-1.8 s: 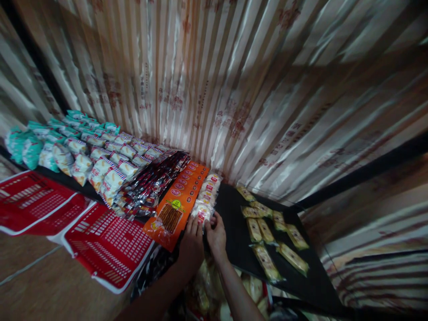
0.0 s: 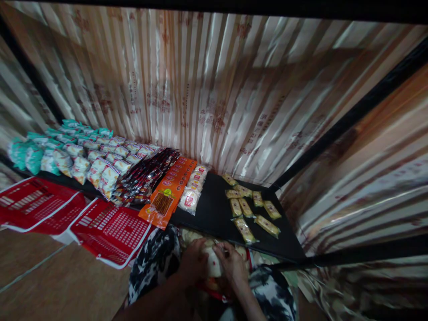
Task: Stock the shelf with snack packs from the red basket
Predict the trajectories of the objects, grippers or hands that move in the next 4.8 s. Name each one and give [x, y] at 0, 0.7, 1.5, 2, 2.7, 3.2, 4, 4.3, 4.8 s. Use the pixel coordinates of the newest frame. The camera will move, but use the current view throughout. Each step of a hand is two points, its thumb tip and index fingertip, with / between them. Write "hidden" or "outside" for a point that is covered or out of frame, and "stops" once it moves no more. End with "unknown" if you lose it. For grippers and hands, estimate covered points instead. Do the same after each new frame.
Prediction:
round white cake pack with red label: [213, 262] [194, 230] [188, 225] [191, 211] [188, 205] [191, 199] stops
left hand: [203, 254]/[207, 243] [183, 231]/[185, 227] [189, 242]/[192, 240] [184, 235]/[191, 225] [182, 225]/[187, 213] [187, 215]/[190, 206] [189, 214]/[192, 204] [188, 216]/[192, 205] [195, 252]/[204, 248]
right hand: [216, 247]/[216, 250] [203, 232]/[205, 230] [193, 232]/[196, 226] [196, 214]/[201, 211] [193, 208]/[197, 200] [196, 202]/[200, 195] [206, 233]/[205, 230] [210, 264]/[209, 248] [215, 260]/[215, 253]

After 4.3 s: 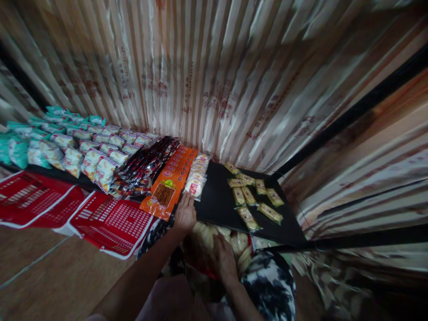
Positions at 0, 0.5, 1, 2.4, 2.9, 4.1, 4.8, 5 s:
round white cake pack with red label: hidden hidden [212, 239] [191, 194] stops
round white cake pack with red label: hidden hidden hidden hidden hidden [210, 240] [202, 229] [198, 227]
left hand: [192, 207]/[195, 196] [200, 243]/[209, 238] [202, 236]/[202, 225] [189, 212]/[193, 202] [190, 218]/[197, 211] [211, 259]/[217, 258] [185, 232]/[192, 227] [184, 229]/[188, 220]
right hand: [214, 251]/[213, 236] [219, 248]/[219, 241] [223, 240]/[220, 233] [198, 196]/[203, 187] [202, 207]/[203, 201] [226, 241]/[218, 239] [209, 238]/[209, 229] [200, 238]/[203, 229]

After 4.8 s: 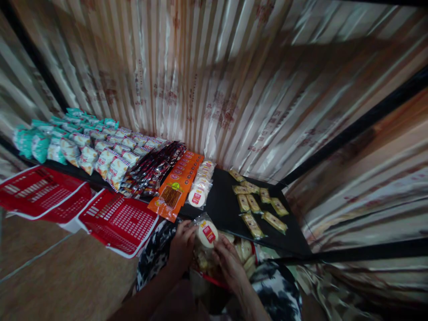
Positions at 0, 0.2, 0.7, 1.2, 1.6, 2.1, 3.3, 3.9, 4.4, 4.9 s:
round white cake pack with red label: [207, 234] [202, 231] [197, 215] [198, 205] [198, 205] [200, 201] [201, 196] stops
left hand: [191, 234]/[198, 230] [191, 231]/[195, 222] [189, 215]/[194, 204] [196, 210]/[193, 196] [195, 207]/[195, 196] [193, 206]/[196, 194] [199, 214]/[201, 204] [198, 246]/[204, 238] [199, 259]/[207, 250] [204, 276]/[214, 271]
right hand: [215, 241]/[214, 233] [206, 240]/[208, 232] [202, 220]/[202, 222] [201, 211]/[200, 216] [209, 204]/[210, 199] [213, 186]/[214, 183] [225, 230]/[219, 225] [211, 257]/[207, 246] [209, 265]/[205, 253] [208, 278]/[205, 260]

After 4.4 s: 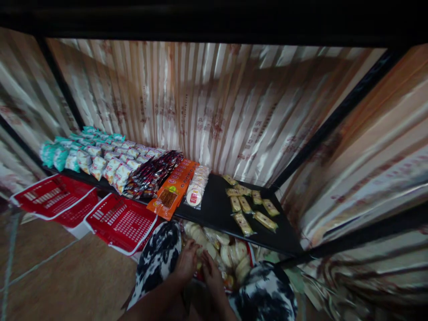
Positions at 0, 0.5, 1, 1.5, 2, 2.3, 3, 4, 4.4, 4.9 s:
round white cake pack with red label: hidden hidden hidden hidden hidden hidden [209, 243] [200, 216] [193, 205] [193, 203]
left hand: [193, 255]/[201, 247] [197, 270]/[206, 266] [196, 281]/[206, 267] [203, 288]/[212, 270] [203, 290]/[213, 279] [203, 283]/[212, 277] [205, 241]/[201, 228] [189, 230]/[190, 217] [189, 216]/[194, 205] [189, 211]/[194, 202]
right hand: [202, 261]/[200, 252] [201, 272]/[199, 257] [197, 274]/[196, 255] [203, 280]/[201, 263] [205, 284]/[204, 265] [204, 283]/[204, 265] [215, 254]/[212, 247] [205, 214]/[210, 206] [198, 202]/[201, 191] [198, 201]/[201, 194]

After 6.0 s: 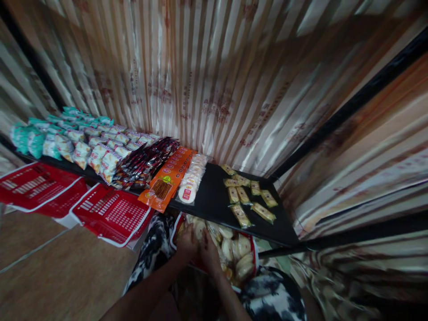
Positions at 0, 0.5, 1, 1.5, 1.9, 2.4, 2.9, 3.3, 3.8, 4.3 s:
round white cake pack with red label: hidden hidden hidden [202, 242] [194, 227] [188, 203] [187, 196] [188, 193] stops
left hand: [193, 236]/[195, 226] [204, 244]/[209, 242] [200, 244]/[205, 244] [192, 237]/[192, 224] [186, 224]/[183, 220] [177, 212]/[180, 202] [184, 204]/[187, 197] [184, 199]/[188, 193] [187, 194]/[188, 189] [196, 235]/[205, 233]
right hand: [201, 240]/[201, 228] [207, 243]/[207, 233] [209, 245]/[208, 242] [210, 236]/[206, 236] [200, 226]/[200, 222] [192, 204]/[195, 201] [192, 196]/[193, 192] [194, 194]/[197, 188] [195, 192]/[199, 186] [214, 234]/[212, 232]

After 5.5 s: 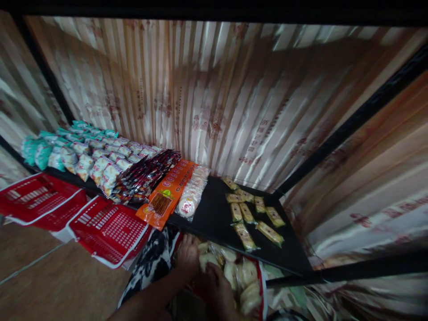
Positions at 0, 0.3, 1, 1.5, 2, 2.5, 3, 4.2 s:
round white cake pack with red label: hidden hidden [217, 236] [220, 219] [219, 198] [221, 194] [225, 184] [216, 177]
left hand: [195, 247]/[200, 244] [203, 265]/[208, 267] [203, 244]/[212, 244] [208, 223]/[214, 214] [212, 198]/[218, 191] [216, 193]/[221, 188] [219, 182]/[216, 168] [219, 181]/[218, 177]

